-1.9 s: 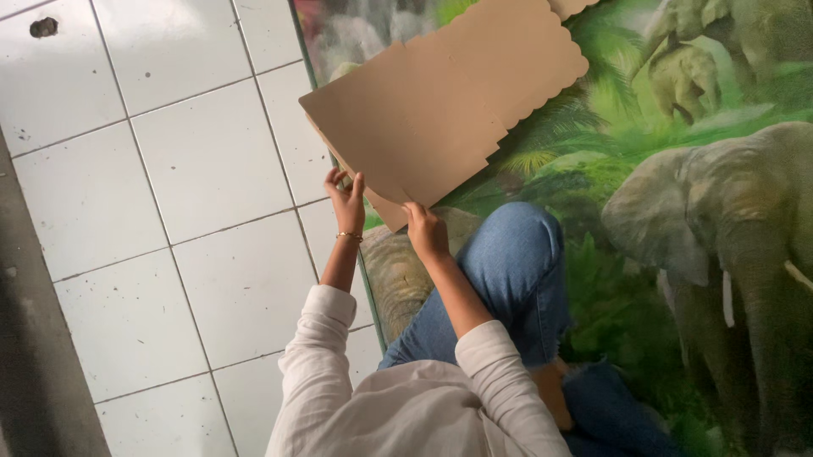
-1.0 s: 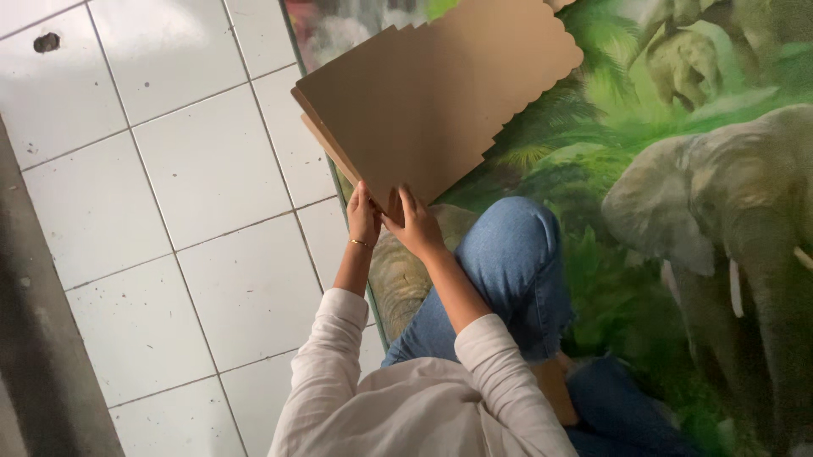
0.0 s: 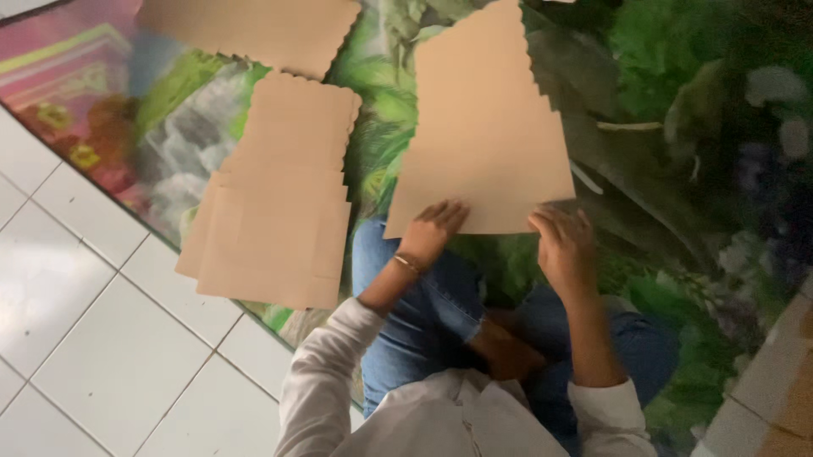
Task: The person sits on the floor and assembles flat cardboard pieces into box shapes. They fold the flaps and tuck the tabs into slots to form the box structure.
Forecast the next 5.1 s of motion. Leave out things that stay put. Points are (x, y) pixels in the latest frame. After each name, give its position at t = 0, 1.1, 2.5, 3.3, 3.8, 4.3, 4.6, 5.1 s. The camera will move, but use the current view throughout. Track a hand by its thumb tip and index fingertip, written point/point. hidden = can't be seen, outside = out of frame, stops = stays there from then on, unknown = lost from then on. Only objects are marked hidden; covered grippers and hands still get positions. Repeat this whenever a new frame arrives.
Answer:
brown scalloped cardboard box blank: (480, 129) (534, 170) (542, 177) (547, 173) (546, 170) (539, 178) (544, 176) (546, 176)
left hand: (459, 226)/(470, 212) (500, 238)/(493, 240) (482, 224)/(484, 214) (490, 226)/(491, 211) (491, 241)/(487, 216) (479, 228)/(477, 209) (485, 229)/(485, 209) (468, 225)/(467, 196)
right hand: (541, 232)/(530, 218) (518, 249)/(516, 259) (514, 250)/(532, 228) (511, 242)/(540, 218) outside/(675, 190) (493, 258)/(501, 235) (504, 276)/(528, 256) (506, 276)/(536, 259)

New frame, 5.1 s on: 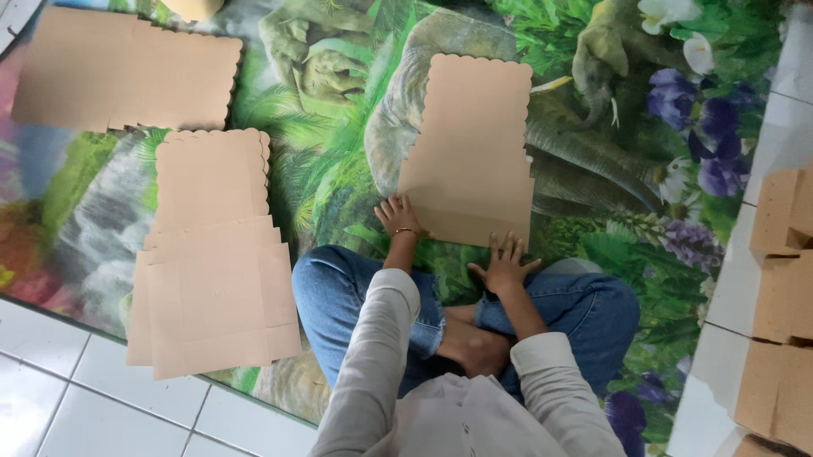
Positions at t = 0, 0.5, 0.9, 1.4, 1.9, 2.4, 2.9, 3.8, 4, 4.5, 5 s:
brown scalloped cardboard box blank: (473, 151) (472, 151) (471, 150) (471, 149) (461, 145) (479, 167) (509, 185) stops
left hand: (416, 225)/(405, 196) (423, 236)/(406, 202) (438, 241)/(406, 194) (401, 225)/(371, 189) (466, 235)/(418, 242) (430, 239)/(417, 205) (443, 239)/(444, 220) (430, 232)/(442, 226) (445, 229)/(436, 227) (459, 227)/(424, 219) (460, 223)/(414, 212)
right hand: (469, 261)/(493, 234) (463, 263)/(484, 231) (449, 264)/(461, 232) (500, 247)/(527, 223) (486, 253)/(489, 245) (472, 248)/(468, 230) (460, 238)/(457, 228) (493, 231)/(492, 232) (489, 227)/(501, 230) (479, 222)/(502, 197) (466, 220)/(489, 181)

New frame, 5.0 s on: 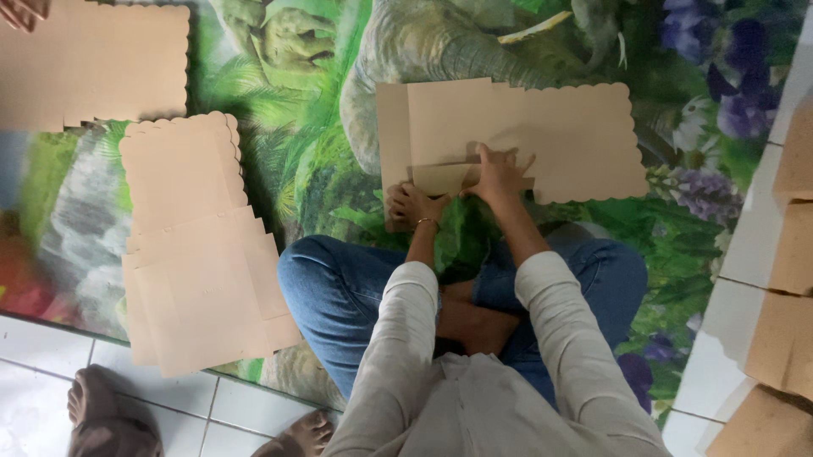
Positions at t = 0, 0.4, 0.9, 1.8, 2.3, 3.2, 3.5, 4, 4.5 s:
brown scalloped cardboard box blank: (506, 141) (504, 141) (501, 143) (502, 137) (499, 138) (494, 139) (494, 139) (444, 150) (444, 148)
left hand: (454, 194)/(404, 185) (435, 196)/(389, 182) (426, 197)/(387, 187) (397, 195)/(394, 191) (390, 200)/(391, 198) (384, 199)/(387, 204) (390, 198)/(383, 201) (385, 184)/(382, 169) (459, 213)/(467, 193)
right hand: (459, 191)/(482, 145) (496, 188)/(510, 137) (500, 194)/(540, 139) (426, 206)/(415, 194) (412, 204)/(415, 199) (468, 191)/(487, 176) (523, 184)/(540, 178) (457, 209)/(463, 198) (478, 203)/(487, 194)

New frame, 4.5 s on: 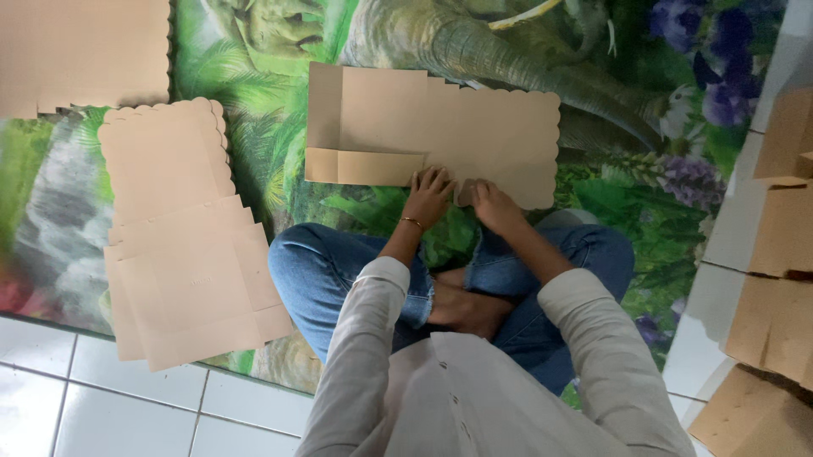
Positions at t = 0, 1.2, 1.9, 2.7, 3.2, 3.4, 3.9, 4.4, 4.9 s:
brown scalloped cardboard box blank: (432, 136) (413, 132) (414, 130) (400, 126) (399, 124) (398, 125) (395, 129) (431, 126) (448, 105)
left hand: (447, 202)/(455, 182) (447, 197)/(441, 184) (441, 189)/(424, 176) (478, 216)/(484, 187) (494, 221)/(497, 190) (497, 224)/(498, 190) (487, 208)/(453, 204) (450, 219)/(428, 194) (401, 187)/(396, 174)
right hand: (466, 191)/(475, 182) (474, 190)/(478, 187) (488, 185)/(506, 181) (500, 201)/(510, 187) (504, 195)/(512, 192) (507, 193)/(517, 184) (499, 204)/(504, 195) (486, 252)/(482, 222) (432, 218)/(434, 213)

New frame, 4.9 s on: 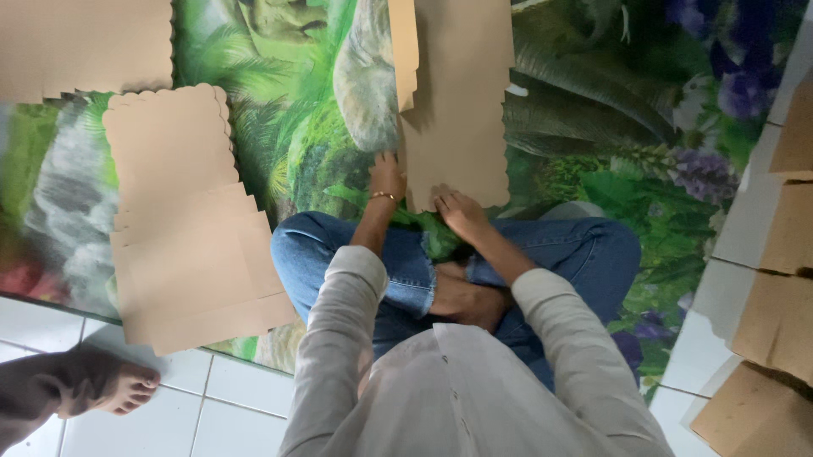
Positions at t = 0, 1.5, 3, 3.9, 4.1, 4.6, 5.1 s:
brown scalloped cardboard box blank: (455, 89) (447, 84) (449, 79) (450, 71) (451, 64) (470, 68) (457, 86)
left hand: (406, 174)/(401, 159) (430, 189)/(423, 187) (431, 189)/(395, 162) (404, 186)/(387, 174) (404, 179)/(383, 169) (414, 168)/(373, 161) (417, 173)/(377, 155)
right hand: (436, 204)/(438, 200) (451, 187)/(460, 185) (472, 183)/(504, 178) (492, 181)/(502, 171) (496, 177)/(502, 169) (482, 190)/(486, 184) (448, 213)/(441, 190)

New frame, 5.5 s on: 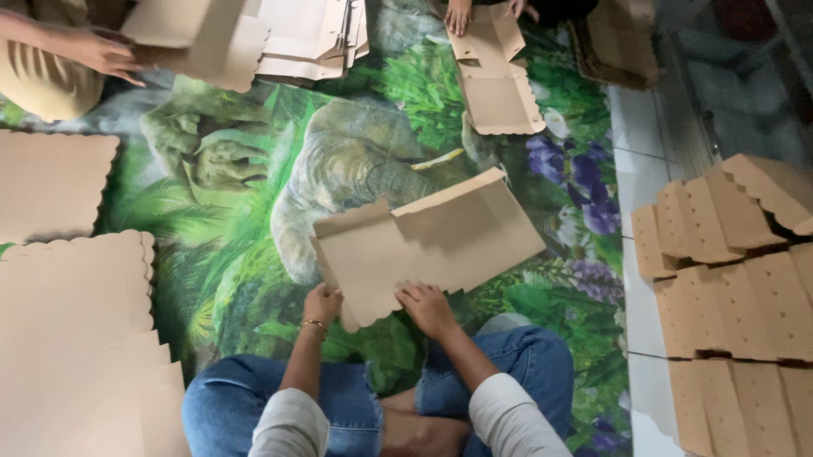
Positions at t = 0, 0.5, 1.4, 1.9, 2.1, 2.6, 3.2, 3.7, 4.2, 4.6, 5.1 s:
brown scalloped cardboard box blank: (429, 244) (433, 257) (443, 270) (435, 262) (435, 263) (430, 265) stops
left hand: (340, 289)/(333, 287) (373, 312)/(369, 304) (368, 304)/(368, 302) (372, 306)/(370, 306) (375, 310)/(374, 309) (362, 310)/(363, 308) (371, 301)/(369, 300) (360, 300)/(356, 295) (354, 303)/(348, 298) (352, 300)/(345, 297) (339, 304)/(332, 298)
right hand: (405, 302)/(396, 291) (390, 311)/(389, 305) (391, 307)/(393, 301) (399, 311)/(398, 304) (389, 308)/(390, 307) (412, 305)/(410, 300) (383, 303)/(390, 297) (397, 298)/(406, 289) (417, 289)/(424, 285) (398, 298)/(411, 289) (406, 290)/(413, 289)

